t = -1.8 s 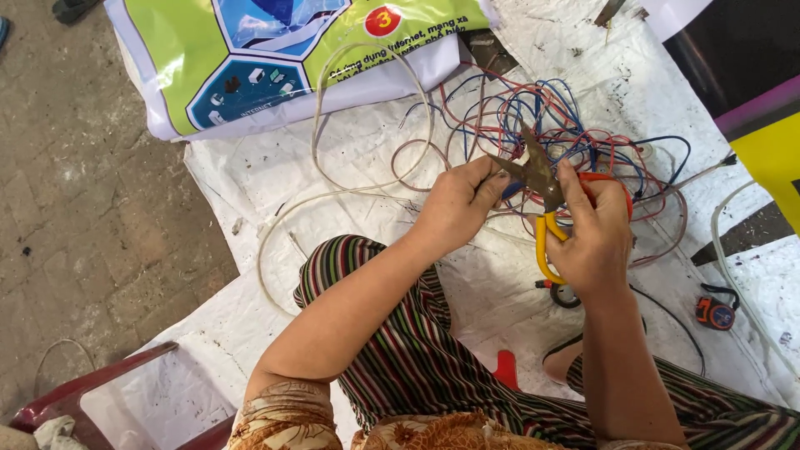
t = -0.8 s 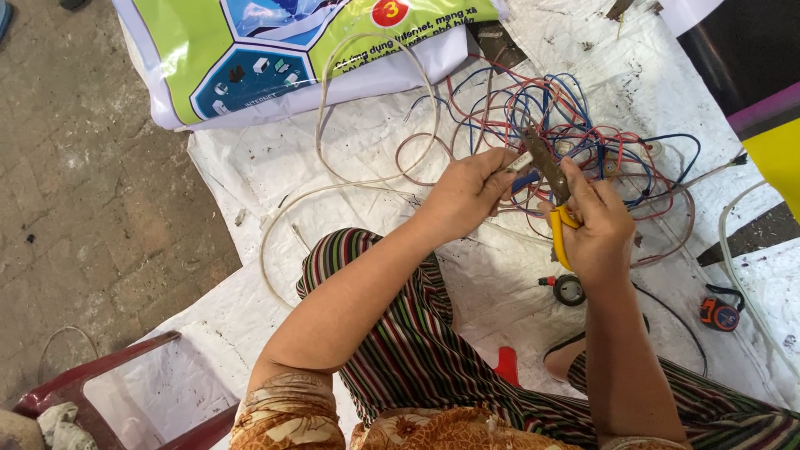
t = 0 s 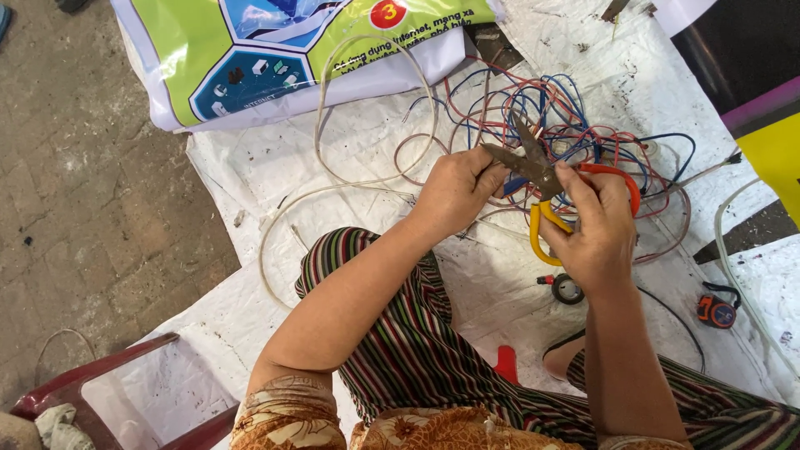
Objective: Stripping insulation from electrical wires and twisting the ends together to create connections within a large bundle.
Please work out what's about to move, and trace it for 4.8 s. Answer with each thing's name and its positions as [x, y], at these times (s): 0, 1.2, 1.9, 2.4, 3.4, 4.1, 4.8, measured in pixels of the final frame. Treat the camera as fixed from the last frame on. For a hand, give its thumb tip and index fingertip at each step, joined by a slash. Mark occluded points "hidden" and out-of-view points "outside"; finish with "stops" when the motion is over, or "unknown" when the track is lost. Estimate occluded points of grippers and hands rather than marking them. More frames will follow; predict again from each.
scissors with red and yellow handles: [550, 190] [574, 191] [557, 201] [562, 209] [540, 200] [539, 203] [552, 220]
short flat white cable piece: [510, 162] [512, 148] [512, 152] [506, 141] [497, 162] [495, 171] [510, 147]
left hand: [506, 169]/[497, 187] [497, 157]/[517, 137] [493, 157]/[516, 145] [491, 152]/[509, 139] [482, 175]/[491, 158] [487, 174]/[496, 175] [506, 156]/[504, 161]
right hand: [541, 212]/[559, 166] [591, 165]/[564, 194] [547, 266]/[554, 178] [547, 275]/[563, 181] [531, 225]/[548, 174] [526, 222]/[546, 174] [522, 249]/[565, 178]

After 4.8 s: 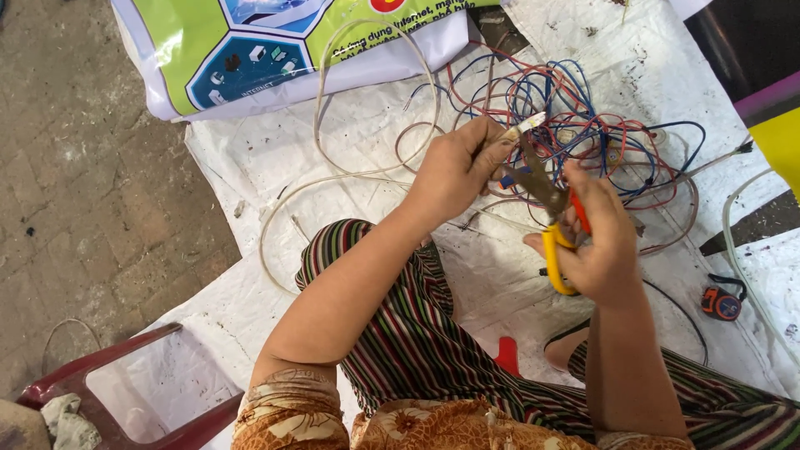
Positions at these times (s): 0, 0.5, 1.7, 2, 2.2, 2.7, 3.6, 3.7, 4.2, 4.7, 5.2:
scissors with red and yellow handles: [558, 210] [557, 190] [554, 186] [551, 181] [547, 176] [612, 166] [689, 162] [688, 167] [659, 177] [666, 172] [665, 163]
short flat white cable piece: [512, 135] [515, 142] [506, 158] [503, 148] [499, 143] [543, 131] [506, 205] [500, 214] [590, 161] [592, 141] [590, 151]
left hand: [508, 144]/[506, 150] [498, 157]/[508, 159] [495, 166]/[508, 163] [483, 163]/[502, 150] [482, 163]/[501, 148] [524, 157]/[543, 139] [598, 138]/[587, 157] [599, 153]/[593, 173] [582, 174]/[605, 165] [585, 157]/[574, 161] [594, 160]/[590, 156]
right hand: [526, 240]/[571, 167] [533, 208]/[566, 155] [544, 205]/[565, 155] [531, 210]/[556, 150] [539, 204]/[553, 139] [618, 186]/[622, 125] [669, 187]/[724, 113] [663, 182]/[727, 116] [657, 180]/[690, 136] [626, 202]/[693, 126] [658, 179]/[706, 112]

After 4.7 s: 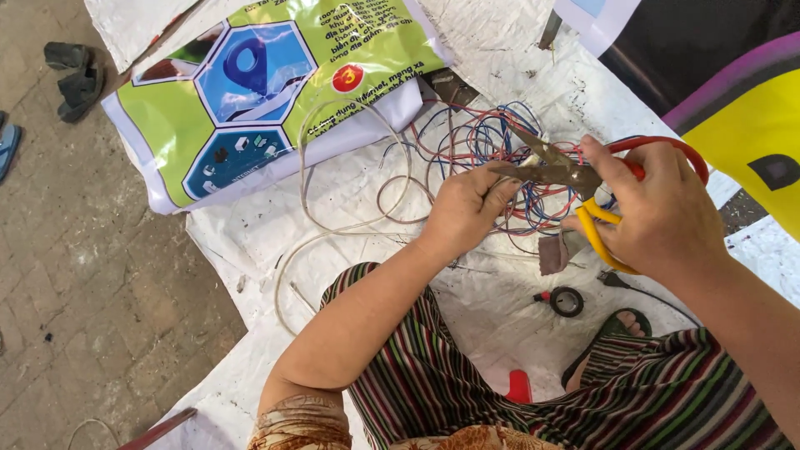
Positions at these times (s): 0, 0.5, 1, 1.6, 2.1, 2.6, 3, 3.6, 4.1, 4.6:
scissors with red and yellow handles: [588, 183] [581, 176] [581, 178] [596, 187] [592, 190] [595, 193] [599, 197] [671, 174] [602, 201] [596, 194]
short flat white cable piece: [515, 172] [513, 181] [514, 180] [514, 189] [514, 187] [517, 188] [517, 189] [524, 179] [524, 168] [528, 185]
left hand: [512, 187]/[508, 192] [517, 187]/[515, 184] [515, 187]/[512, 177] [521, 196]/[519, 187] [516, 192]/[513, 187] [515, 191]/[508, 192] [515, 196]/[509, 192] [508, 192]/[514, 165] [511, 179]/[525, 183] [522, 194]/[540, 198]
right hand: [567, 215]/[592, 142] [586, 190]/[590, 130] [594, 191]/[589, 144] [572, 239]/[605, 145] [576, 227]/[598, 147] [600, 211]/[602, 153] [618, 201]/[605, 156] [634, 207]/[661, 130] [610, 229]/[609, 174] [599, 224]/[601, 165]

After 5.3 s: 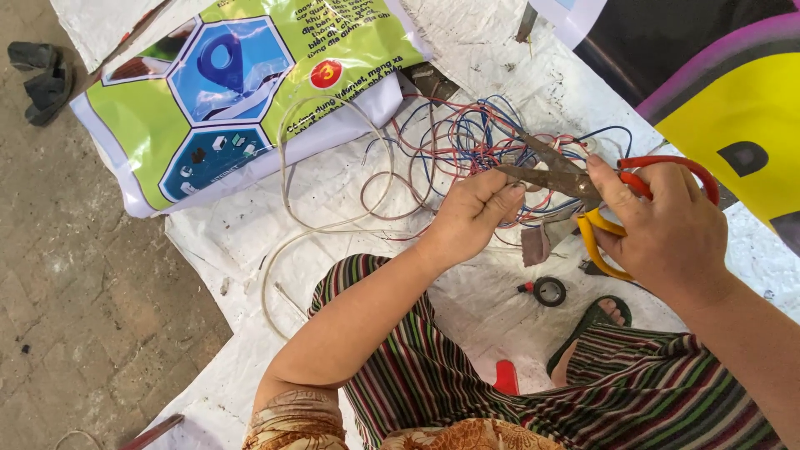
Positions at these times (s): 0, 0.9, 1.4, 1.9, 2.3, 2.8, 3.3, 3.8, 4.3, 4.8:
scissors with red and yellow handles: [592, 191] [603, 196] [602, 206] [602, 205] [606, 199] [612, 192] [611, 195] [615, 203] [614, 209] [657, 200]
short flat white cable piece: [525, 184] [542, 184] [539, 191] [536, 190] [539, 185] [547, 182] [550, 185] [553, 192] [557, 198] [561, 190]
left hand: [517, 191]/[518, 206] [526, 193]/[545, 196] [526, 202]/[541, 203] [525, 201]/[543, 204] [530, 195]/[551, 195] [539, 196]/[559, 197] [539, 196]/[553, 197] [542, 203]/[560, 198] [545, 209]/[558, 208] [547, 207]/[578, 167]
right hand: [596, 219]/[600, 158] [577, 245]/[607, 158] [572, 250]/[604, 165] [587, 224]/[606, 162] [586, 224]/[610, 160] [589, 232]/[625, 147] [581, 232]/[616, 151] [591, 240]/[615, 163] [585, 239]/[624, 170] [613, 225]/[639, 148]

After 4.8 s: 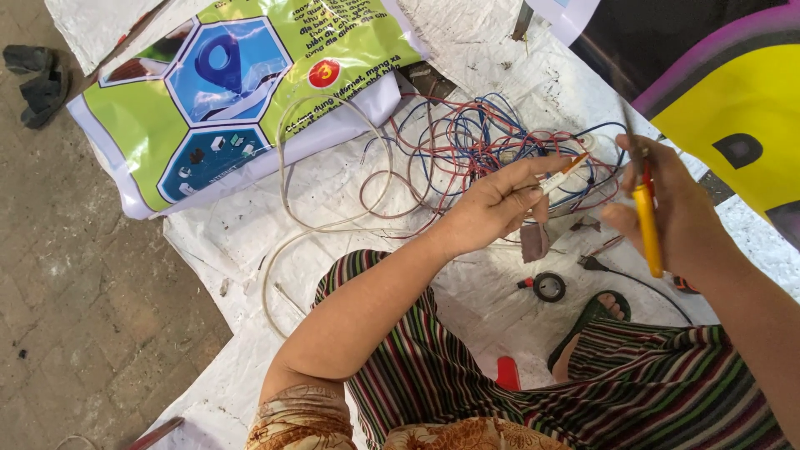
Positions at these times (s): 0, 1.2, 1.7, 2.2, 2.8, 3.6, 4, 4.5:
scissors with red and yellow handles: [642, 190] [639, 211] [708, 246] [778, 283] [699, 261] [646, 223] stops
short flat white cable piece: [551, 183] [584, 224] [488, 214] stops
thin grey cable with taped joint: hidden [614, 237] [614, 237] [614, 237] [648, 142] outside [771, 88] [791, 80]
left hand: [538, 199]/[567, 160] [572, 228]/[583, 212] [497, 279]/[501, 268] [530, 244]/[535, 241] [521, 242]/[515, 241] [600, 203]/[600, 194] [610, 207]/[610, 201] [607, 203]/[603, 198]
right hand: [602, 215]/[623, 141] [601, 220]/[611, 188] unknown

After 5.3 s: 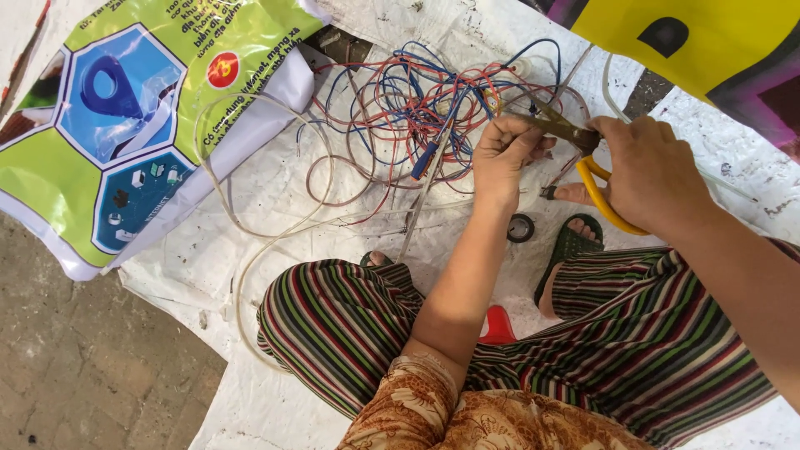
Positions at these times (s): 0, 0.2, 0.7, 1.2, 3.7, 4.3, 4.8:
scissors with red and yellow handles: [588, 144] [586, 147] [592, 151] [595, 145] hidden hidden [776, 186]
thin grey cable with taped joint: [560, 87] [561, 90] [560, 88] [565, 86] [522, 136] stops
long looped white cable: [270, 238] [270, 238] [270, 238] [270, 238] [270, 238] [270, 238] [248, 245]
left hand: [533, 135]/[524, 133] [535, 137]/[522, 136] [534, 135]/[523, 135] [536, 135]/[526, 132] [514, 147]/[512, 141] [466, 95]/[473, 108] [276, 129]/[287, 130]
right hand: [556, 198]/[603, 123] [560, 195]/[599, 129] [563, 196]/[602, 150] [563, 195]/[611, 125] unknown

